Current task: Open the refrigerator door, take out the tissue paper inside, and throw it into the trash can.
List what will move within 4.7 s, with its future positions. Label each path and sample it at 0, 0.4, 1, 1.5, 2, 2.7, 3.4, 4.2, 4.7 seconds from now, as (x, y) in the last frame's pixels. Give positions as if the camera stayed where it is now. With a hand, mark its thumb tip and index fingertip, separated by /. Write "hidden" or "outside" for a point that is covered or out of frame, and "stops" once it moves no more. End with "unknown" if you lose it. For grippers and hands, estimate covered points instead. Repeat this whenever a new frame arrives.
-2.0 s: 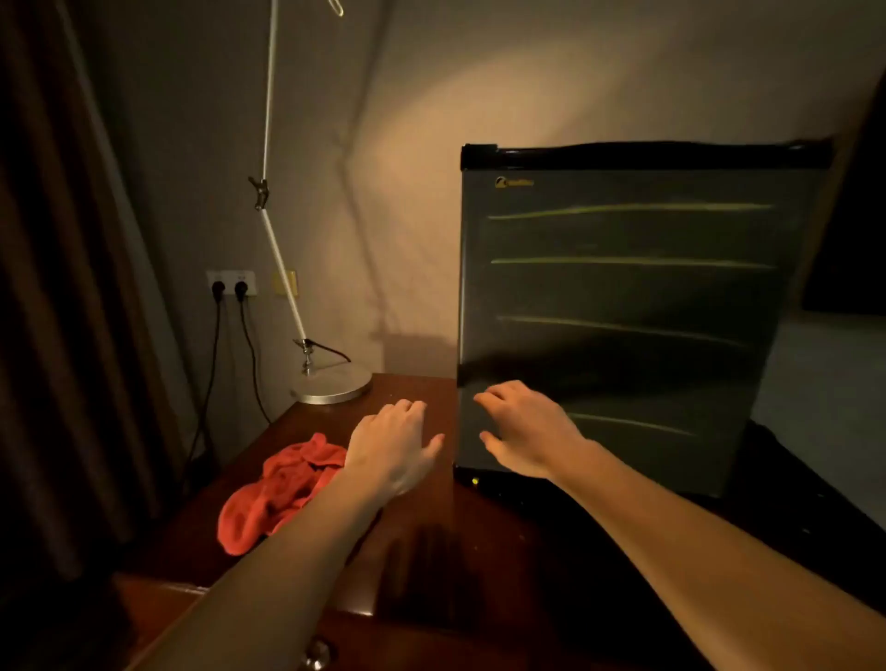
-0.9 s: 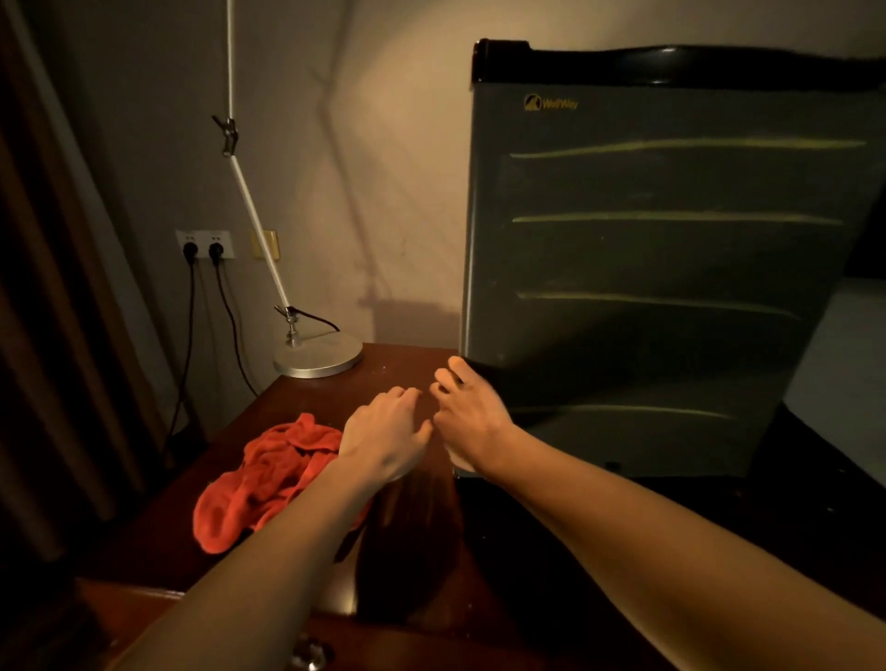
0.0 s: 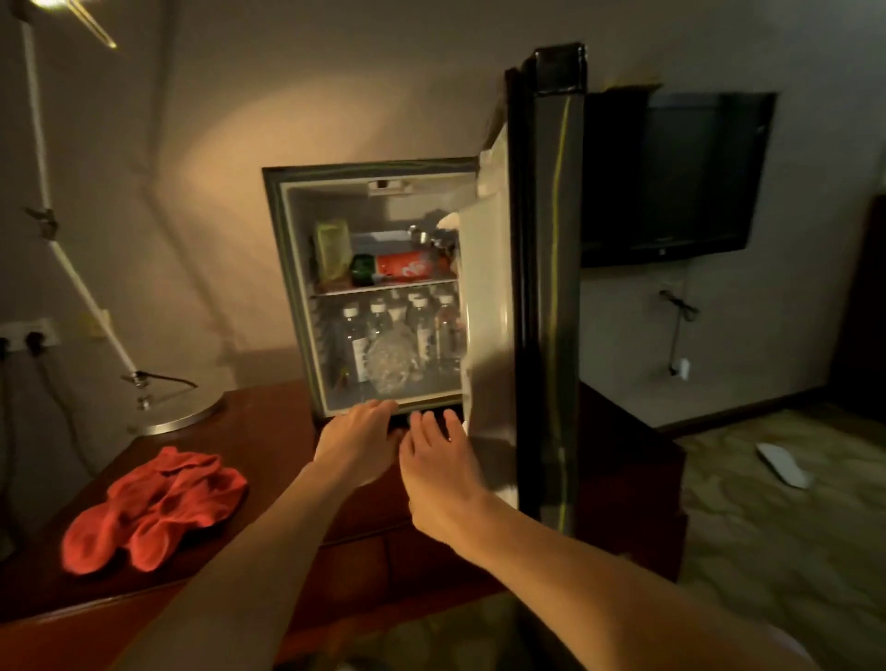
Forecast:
mini fridge door: (523, 291) (604, 289) (625, 263) stops
white tissue: hidden hidden (613, 368) (615, 361) (643, 349) (874, 554) outside outside hidden
white tissue: hidden hidden (648, 388) (654, 373) (694, 354) outside outside outside outside
left hand: (403, 425)/(400, 410) (517, 412)/(513, 379) (610, 383)/(606, 356) (613, 368)/(609, 373) (635, 329)/(641, 327) outside outside outside outside
right hand: (415, 491)/(409, 424) (534, 458)/(550, 378) (661, 381)/(668, 361) (659, 362)/(652, 361) (707, 348)/(689, 340) outside outside outside outside

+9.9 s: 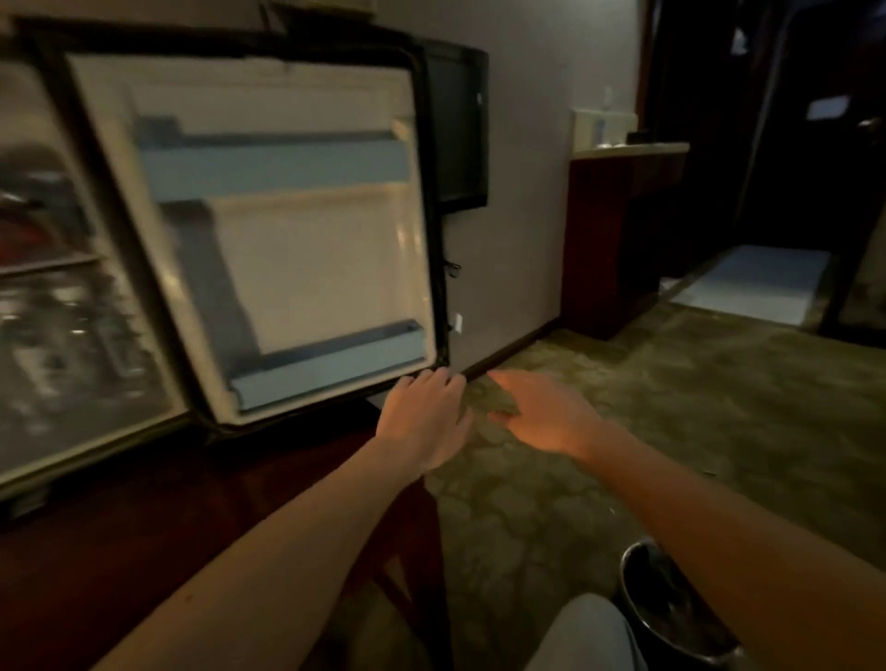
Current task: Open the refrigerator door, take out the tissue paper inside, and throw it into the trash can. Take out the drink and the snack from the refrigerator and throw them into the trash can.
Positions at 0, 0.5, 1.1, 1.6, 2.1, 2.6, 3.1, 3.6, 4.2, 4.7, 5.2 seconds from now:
yellow-green snack pack: outside outside outside outside outside outside outside outside (413, 383) (605, 484) (645, 547)
red-labelled drink bottle: outside outside outside outside outside outside outside (61, 326) (467, 414) (681, 517) (714, 590)
left hand: (476, 401)/(465, 384) (178, 367)/(163, 353) outside outside outside outside outside outside (398, 389)/(393, 376) (590, 484)/(592, 477) (629, 545)/(639, 536)
right hand: (484, 410)/(488, 366) (207, 375)/(205, 322) outside outside outside outside outside (51, 362)/(101, 290) (463, 446)/(492, 376) (671, 539)/(708, 509) (709, 601)/(739, 582)

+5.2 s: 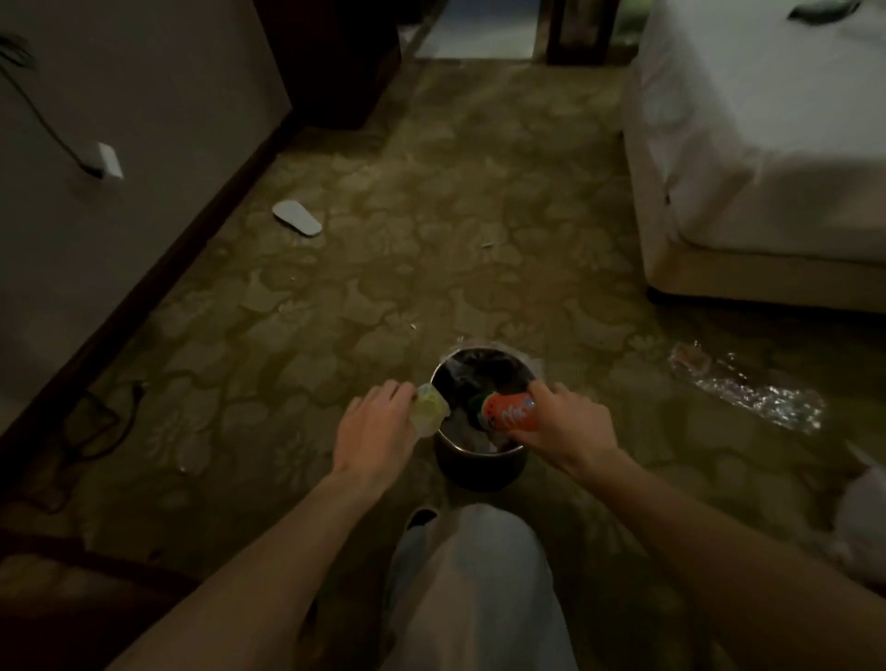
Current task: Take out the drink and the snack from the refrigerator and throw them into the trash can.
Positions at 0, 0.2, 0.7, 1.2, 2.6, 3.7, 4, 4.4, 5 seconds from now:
yellow-green snack pack: (429, 408) (439, 411) (466, 401) (465, 400) hidden hidden hidden hidden hidden
red-labelled drink bottle: (508, 411) (489, 414) (507, 430) stops
left hand: (410, 416)/(418, 399) (424, 416)/(431, 398) (456, 405)/(460, 385) (459, 397)/(454, 366) unknown
right hand: (506, 430)/(529, 387) (487, 428)/(506, 393) (502, 410)/(506, 398) (511, 395)/(509, 371) unknown

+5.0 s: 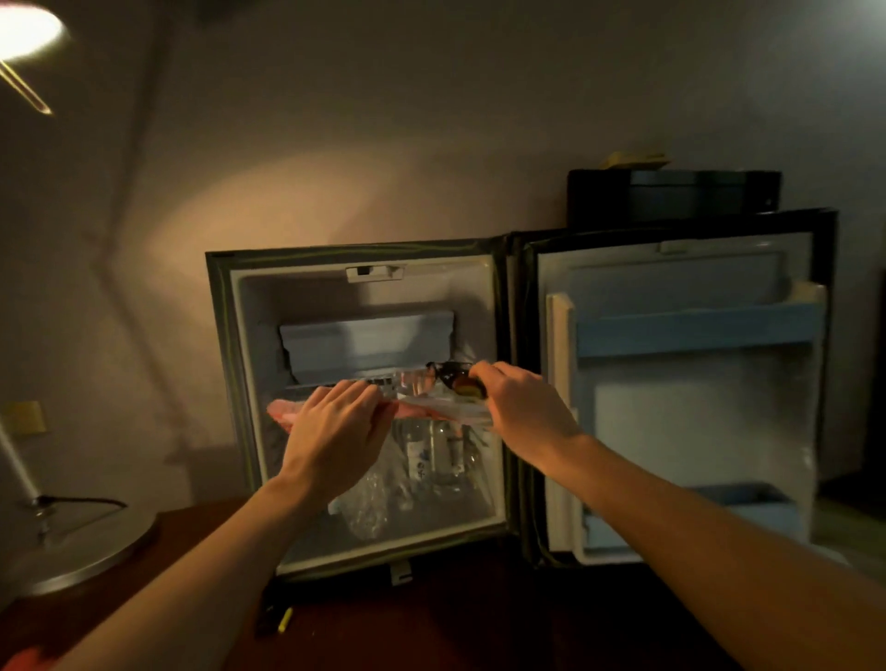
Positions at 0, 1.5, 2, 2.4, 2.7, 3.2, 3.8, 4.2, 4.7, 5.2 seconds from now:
pink snack bag: (346, 411) outside outside outside outside outside outside stops
dark foil wrapper: (446, 379) outside outside outside outside outside hidden hidden hidden hidden
left hand: (393, 407)/(378, 418) outside outside outside outside outside outside outside outside (654, 584)/(626, 529)
right hand: (492, 400)/(470, 373) outside outside outside outside outside outside outside outside (671, 587)/(661, 511)

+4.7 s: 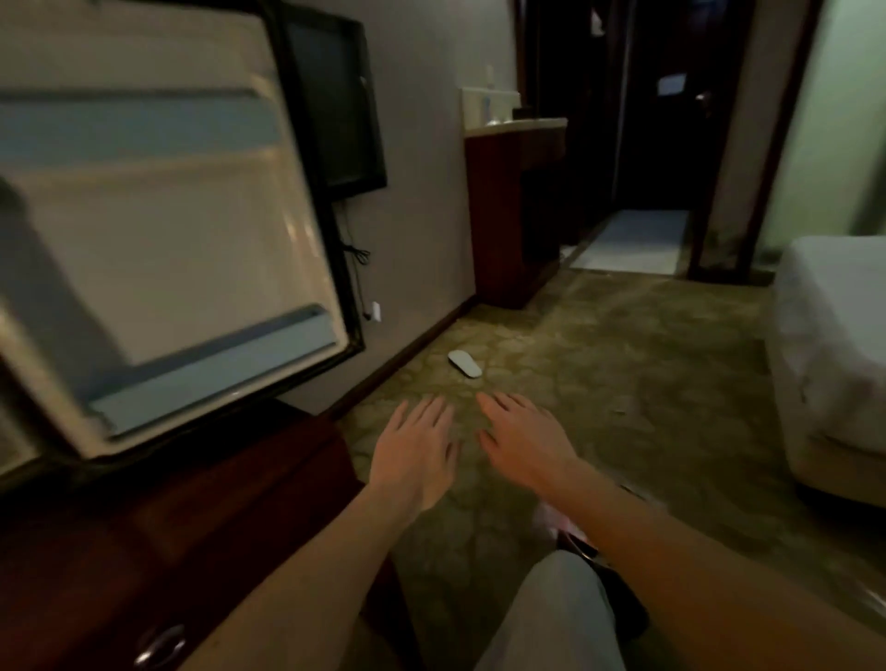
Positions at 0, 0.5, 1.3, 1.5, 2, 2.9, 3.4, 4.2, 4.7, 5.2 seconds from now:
clear plastic bag: hidden outside outside outside outside outside outside (391, 372) (610, 428) (641, 468)
small yellow wrapper: hidden outside outside outside outside outside outside (340, 374) (550, 404) (588, 452)
left hand: (464, 431)/(455, 393) (116, 437)/(96, 393) outside outside outside outside outside (315, 407)/(335, 361) (528, 429)/(546, 409) (573, 471)/(584, 451)
right hand: (476, 426)/(478, 385) (122, 431)/(117, 357) outside outside outside outside outside (419, 377)/(416, 366) (636, 432)/(637, 433) (661, 470)/(657, 462)

